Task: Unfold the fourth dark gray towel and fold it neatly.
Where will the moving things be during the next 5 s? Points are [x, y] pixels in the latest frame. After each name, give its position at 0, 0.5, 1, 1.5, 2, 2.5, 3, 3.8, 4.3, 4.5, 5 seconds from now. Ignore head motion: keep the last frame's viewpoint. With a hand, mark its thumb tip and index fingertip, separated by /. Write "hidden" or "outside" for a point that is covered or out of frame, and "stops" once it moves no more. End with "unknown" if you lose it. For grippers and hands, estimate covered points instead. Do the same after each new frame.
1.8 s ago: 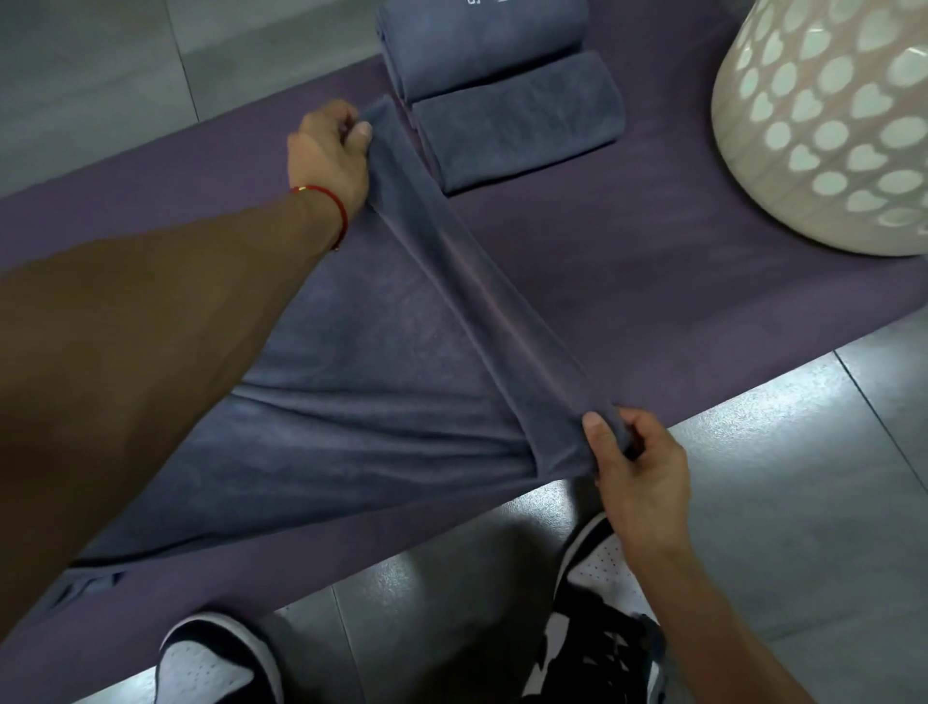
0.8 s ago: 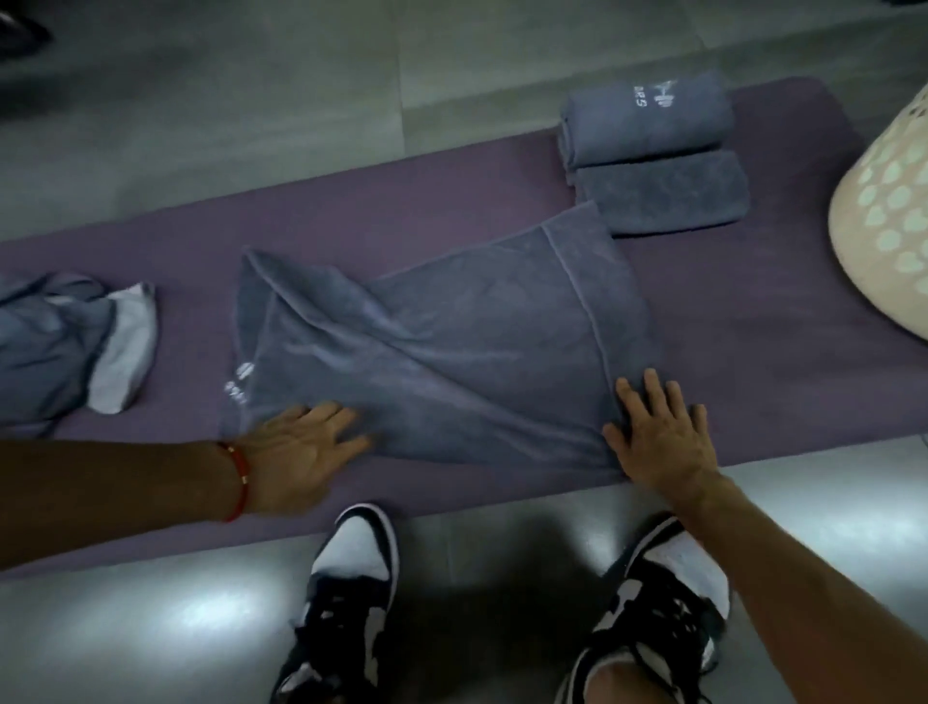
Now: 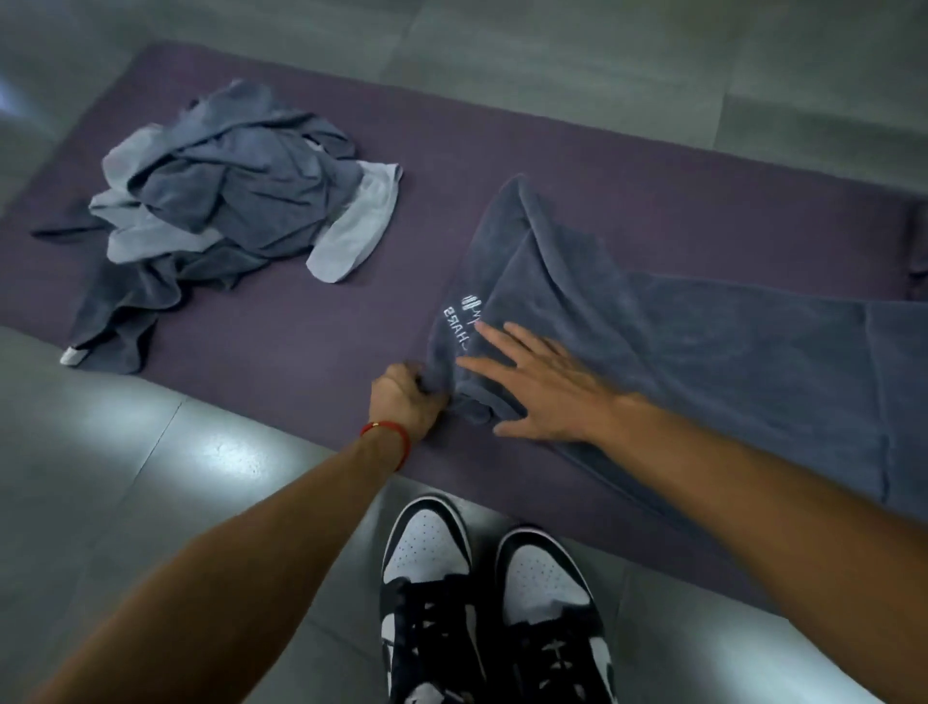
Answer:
dark gray towel with white logo: [652, 356] [643, 368] [626, 410] [628, 405] [619, 403] [574, 385] [498, 340] [578, 341] [540, 345] [568, 361] [590, 377]
left hand: [450, 394]/[429, 394] [457, 451]/[466, 409] [399, 418]/[403, 388] [370, 414]/[368, 398] [337, 412]/[338, 401] [277, 402]/[282, 390] [201, 338]/[209, 341] [393, 393]/[379, 350] [444, 367]/[410, 323] [546, 326]/[538, 296] [657, 258]/[656, 254]
right hand: [500, 427]/[468, 359] [503, 364]/[510, 364] [467, 311]/[435, 299] [482, 354]/[465, 345] [489, 341]/[479, 334] [489, 210]/[465, 212] [373, 190]/[351, 116] [515, 363]/[518, 317] [878, 409]/[892, 391] [914, 372]/outside outside

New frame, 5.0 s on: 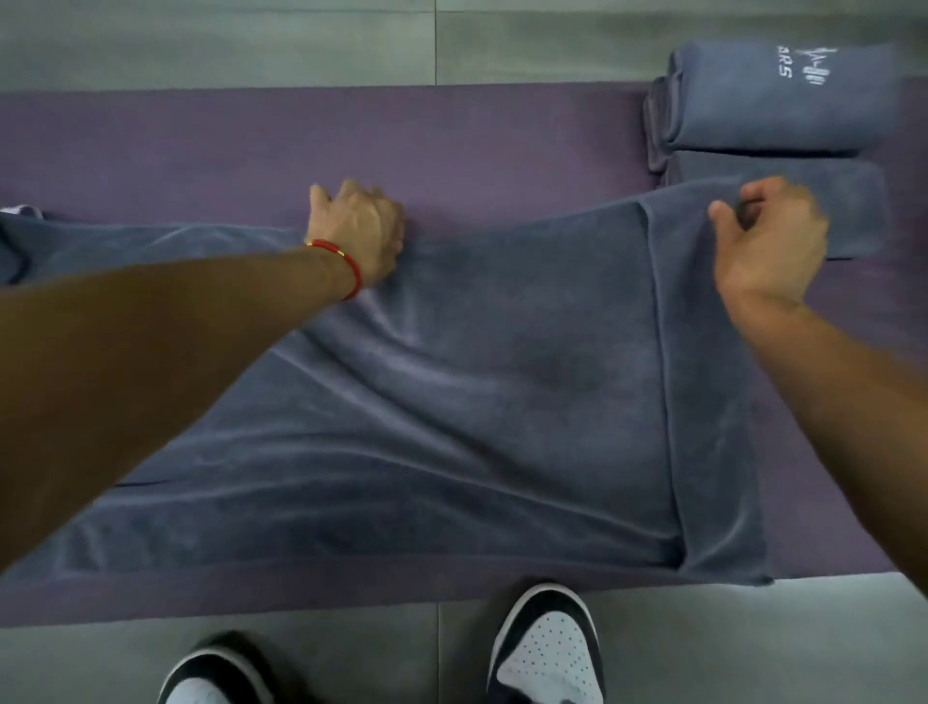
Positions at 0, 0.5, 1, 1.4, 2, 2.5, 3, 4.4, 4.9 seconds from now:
dark gray towel with white logo: [355, 399] [311, 359] [312, 385] [318, 400] [222, 422] [254, 415] [129, 434] [67, 424] outside
left hand: [385, 236]/[386, 230] [505, 407]/[512, 347] [446, 560]/[462, 522] [512, 595]/[517, 550] [276, 490]/[299, 500] [268, 566]/[263, 567] outside outside unknown
right hand: [718, 203]/[738, 200] [717, 343]/[744, 323] [749, 493]/[772, 499] [747, 462]/[752, 474] [306, 507]/[291, 477] [480, 334]/[451, 298] [91, 240]/[87, 239] outside unknown

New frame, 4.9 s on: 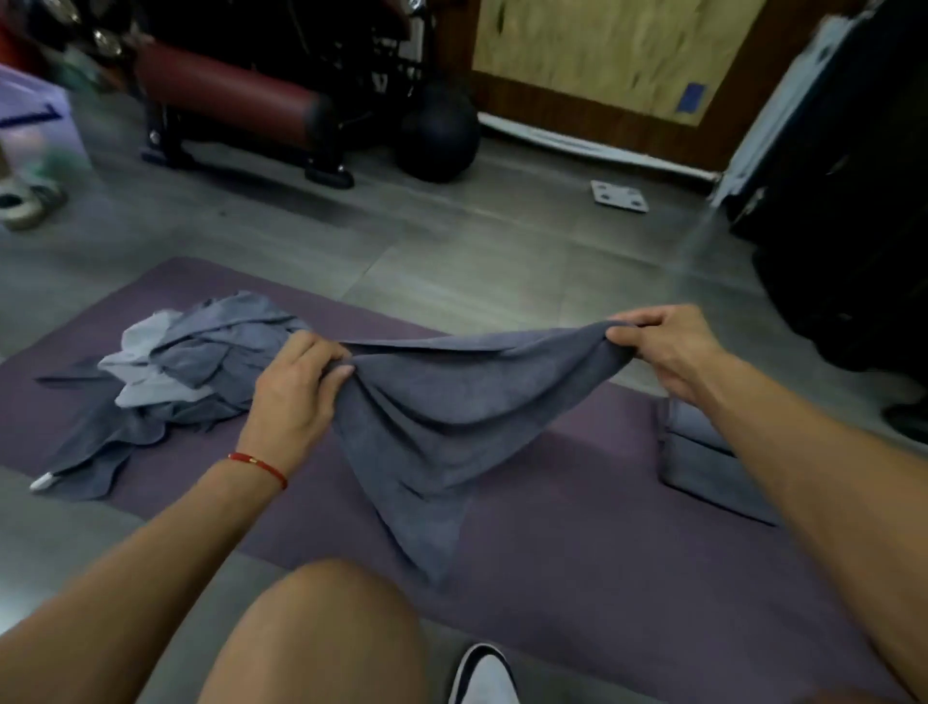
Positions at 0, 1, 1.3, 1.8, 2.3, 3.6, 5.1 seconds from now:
dark gray towel with white logo: [450, 421] [646, 481] [620, 476] [628, 451] [619, 464] [602, 315] [511, 483]
left hand: [340, 365]/[339, 364] [515, 330]/[517, 324] [488, 332]/[479, 326] [473, 331]/[486, 300] [446, 309]/[447, 319] [476, 240]/[474, 240] [480, 396]/[471, 373]
right hand: [607, 338]/[607, 326] [856, 505]/[851, 507] [848, 459]/[833, 450] [894, 396]/[868, 395] [883, 389]/[867, 397] [784, 297]/[773, 318] [544, 420]/[555, 398]

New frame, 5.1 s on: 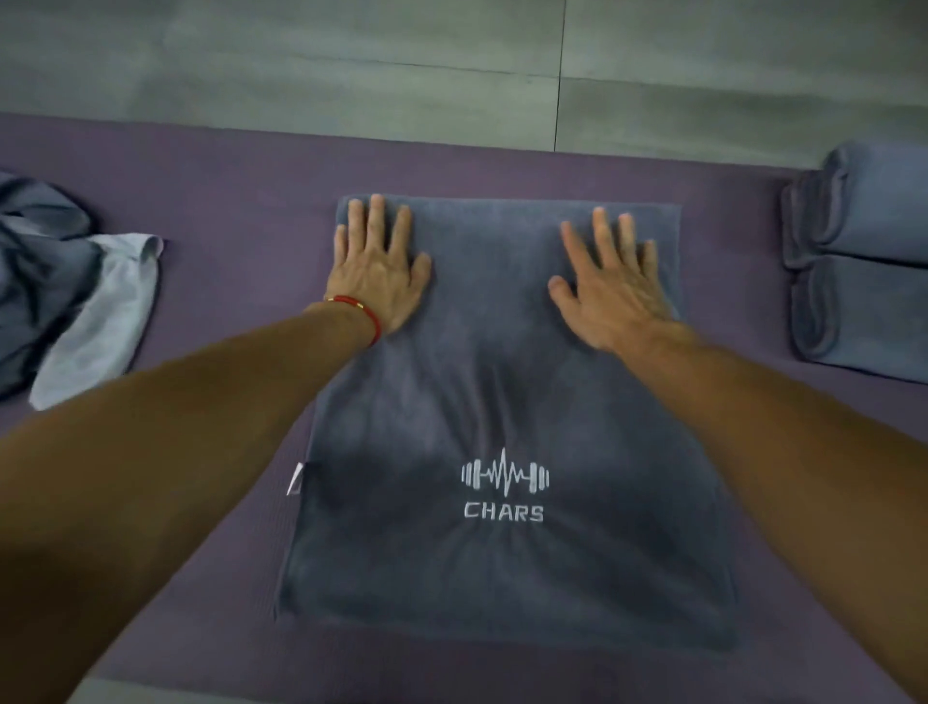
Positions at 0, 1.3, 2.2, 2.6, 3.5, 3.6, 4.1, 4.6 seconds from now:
dark gray towel with white logo: [508, 406] [526, 401] [521, 404] [522, 403] [513, 403] [511, 403] stops
left hand: [422, 258]/[397, 212] [375, 228]/[364, 208] [339, 268]/[348, 273] [343, 208]/[336, 249] [349, 192]/[338, 172] [405, 230]/[388, 189] [426, 250]/[403, 202] [407, 446]/[374, 382]
right hand: [555, 280]/[573, 226] [607, 264]/[646, 221] [475, 319]/[487, 261] [475, 320]/[485, 261] [654, 201]/[693, 186] [587, 243]/[617, 198] [571, 264]/[599, 213] [577, 464]/[601, 397]

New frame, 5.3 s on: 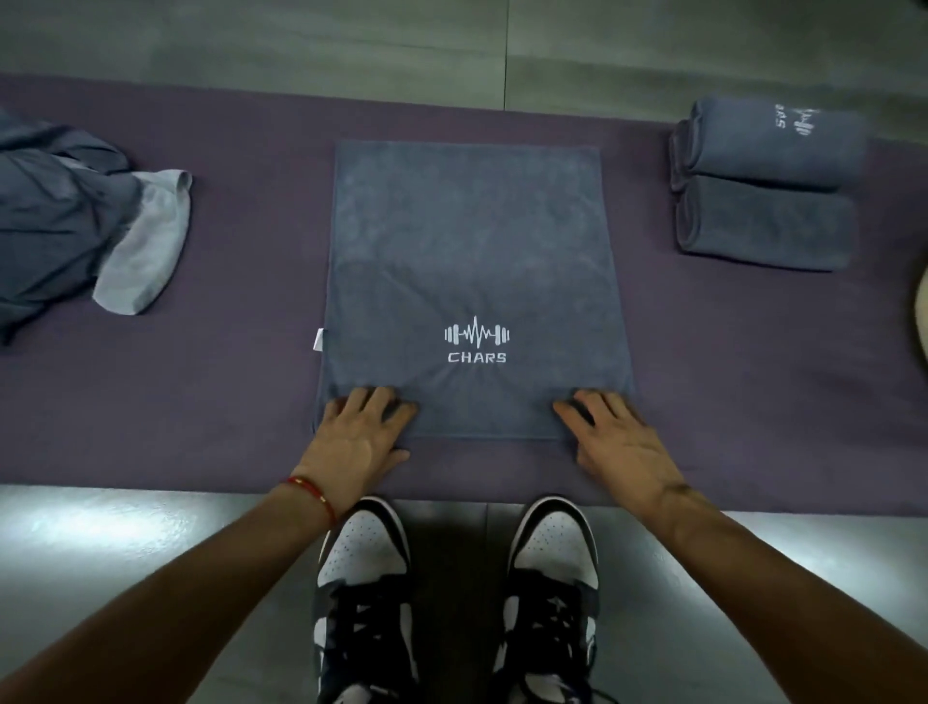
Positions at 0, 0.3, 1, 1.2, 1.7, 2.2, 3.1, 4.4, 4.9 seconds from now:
dark gray towel with white logo: [474, 287] [475, 287] [477, 280] [474, 285] [469, 305] [468, 267] [471, 270] [470, 272] [466, 258]
left hand: [394, 468]/[404, 416] [382, 433]/[406, 402] [317, 415]/[341, 393] [279, 449]/[325, 417] [280, 343]/[280, 352] [318, 189]/[316, 207] [453, 245]/[444, 205] [514, 280]/[503, 232] [481, 280]/[479, 245]
right hand: [598, 455]/[573, 407] [599, 445]/[567, 401] [619, 407]/[605, 389] [628, 421]/[616, 416] [655, 334]/[653, 321] [598, 193]/[599, 196] [507, 236]/[520, 198] [586, 269]/[617, 273] [559, 233]/[570, 234]

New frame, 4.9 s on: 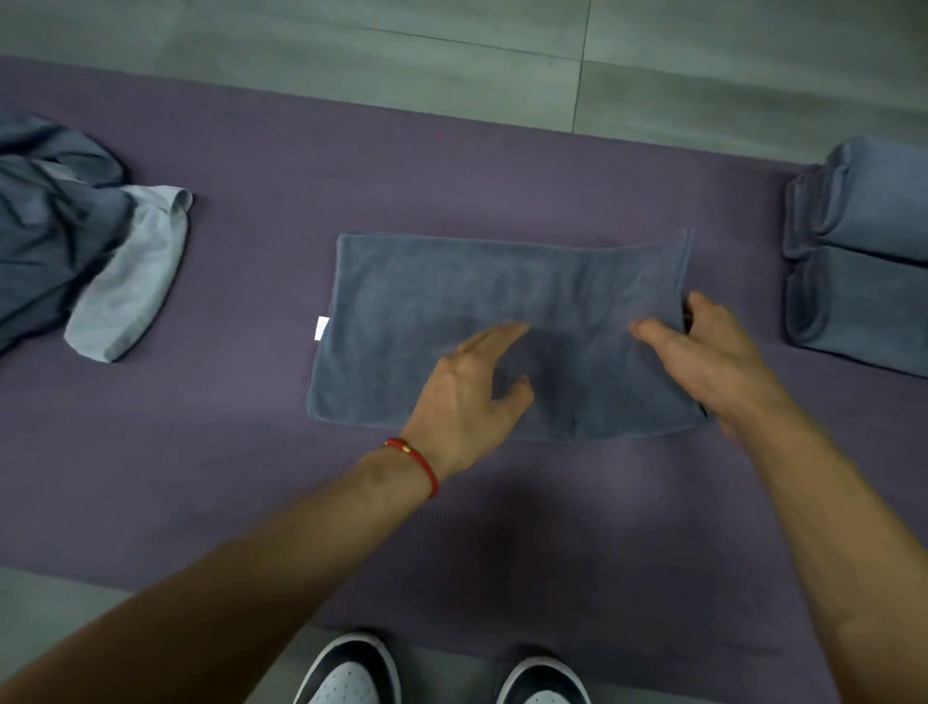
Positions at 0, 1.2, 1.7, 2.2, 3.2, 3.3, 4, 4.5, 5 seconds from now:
dark gray towel with white logo: [505, 334] [420, 328] [499, 367] [525, 400] [524, 394] [524, 393] [513, 474] [511, 432] [509, 425]
left hand: [521, 376]/[523, 326] [359, 328]/[330, 315] [455, 307]/[435, 282] [526, 412]/[509, 348] [477, 461]/[484, 415] [483, 451]/[487, 418] [412, 524]/[436, 514] [423, 394]/[401, 419] [419, 389]/[394, 380]
right hand: [632, 322]/[646, 320] [469, 265]/[513, 243] [584, 365]/[580, 362] [551, 402]/[567, 339] [613, 494]/[565, 411] [613, 490]/[571, 402] [603, 545]/[588, 522] [611, 402]/[629, 408] [500, 411]/[512, 361]

